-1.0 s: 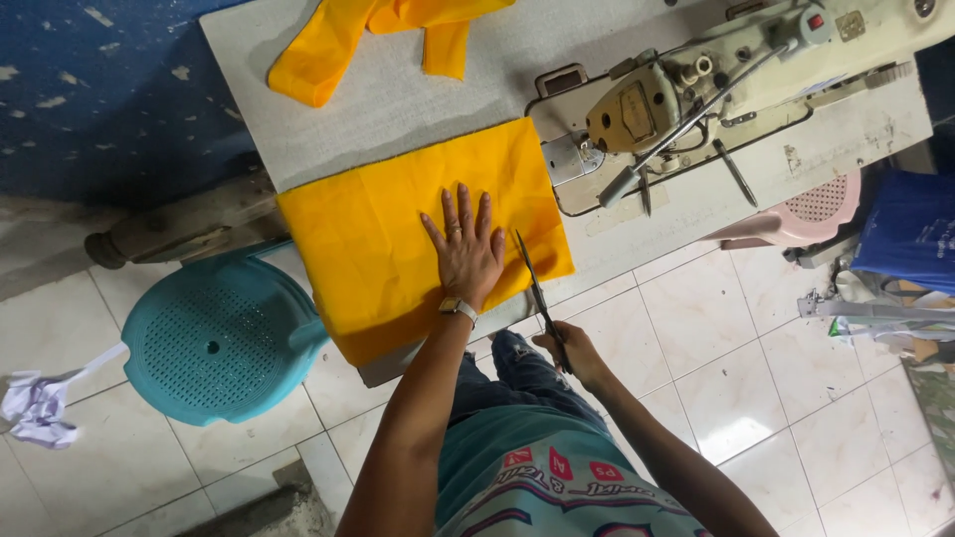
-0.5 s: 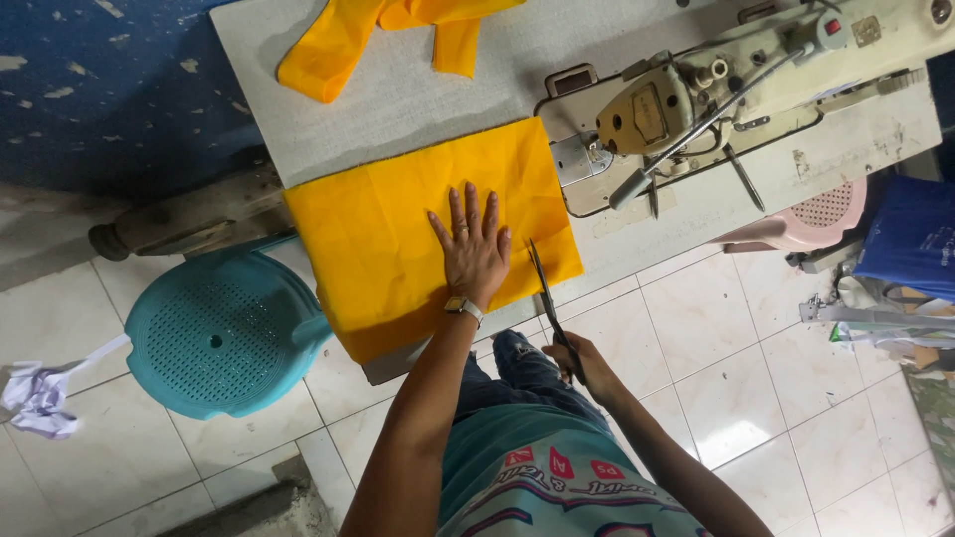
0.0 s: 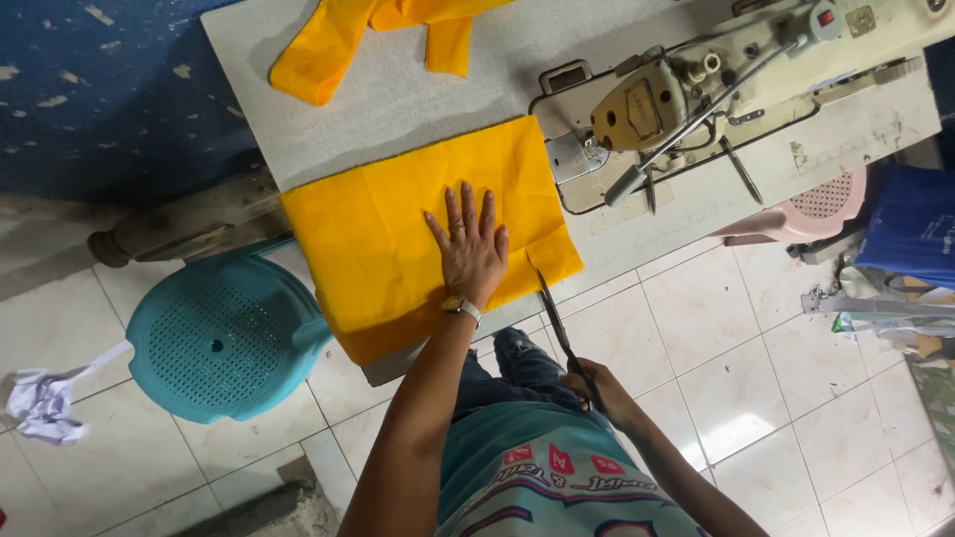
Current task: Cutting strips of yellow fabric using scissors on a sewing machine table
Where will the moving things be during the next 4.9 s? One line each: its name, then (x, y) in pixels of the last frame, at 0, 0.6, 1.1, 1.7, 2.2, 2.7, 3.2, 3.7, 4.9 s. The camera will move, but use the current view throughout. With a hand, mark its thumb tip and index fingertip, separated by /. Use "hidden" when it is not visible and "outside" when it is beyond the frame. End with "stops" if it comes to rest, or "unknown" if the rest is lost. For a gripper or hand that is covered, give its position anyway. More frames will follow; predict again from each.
black scissors: (563, 339) (557, 324) (547, 307) (545, 301) (543, 291) (543, 288) (540, 277) (541, 278) (527, 243)
left hand: (503, 223)/(491, 186) (505, 224)/(492, 187) (504, 224)/(492, 187) (504, 223)/(491, 187) (503, 222)/(492, 185) (503, 222)/(492, 184) (503, 223)/(491, 184) (485, 184)/(481, 170) (486, 174)/(481, 135)
right hand: (556, 376)/(565, 381) (547, 357)/(558, 362) (539, 341)/(549, 348) (538, 334)/(549, 344) (533, 323)/(544, 333) (535, 322)/(544, 331) (532, 305)/(541, 316) (532, 306)/(539, 316) (522, 278)/(524, 285)

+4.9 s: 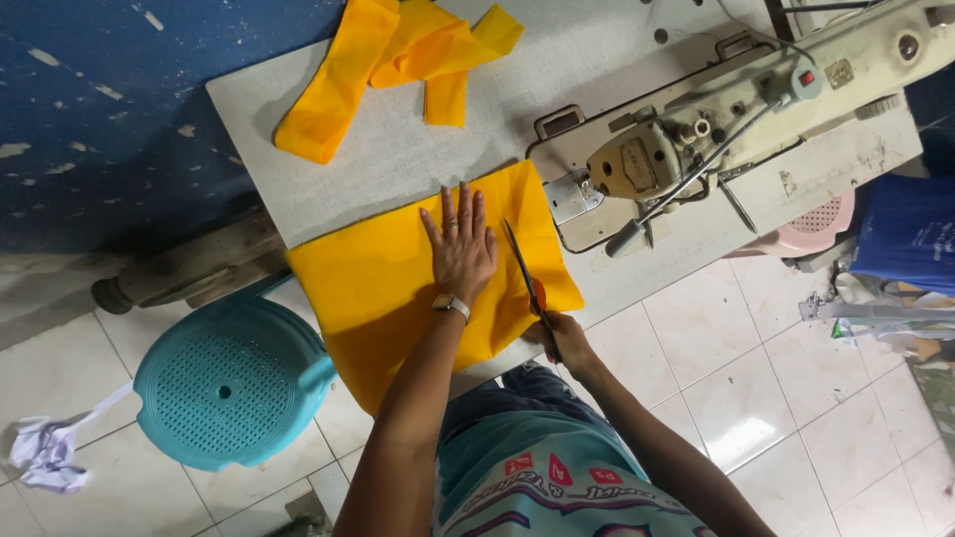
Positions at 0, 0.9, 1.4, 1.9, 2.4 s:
black scissors: (531, 291) (526, 276) (528, 272) (522, 258) (518, 248)
right hand: (528, 326)/(531, 331) (525, 304)/(530, 314) (524, 300)/(527, 309) (514, 284)/(521, 298) (519, 277)/(519, 286)

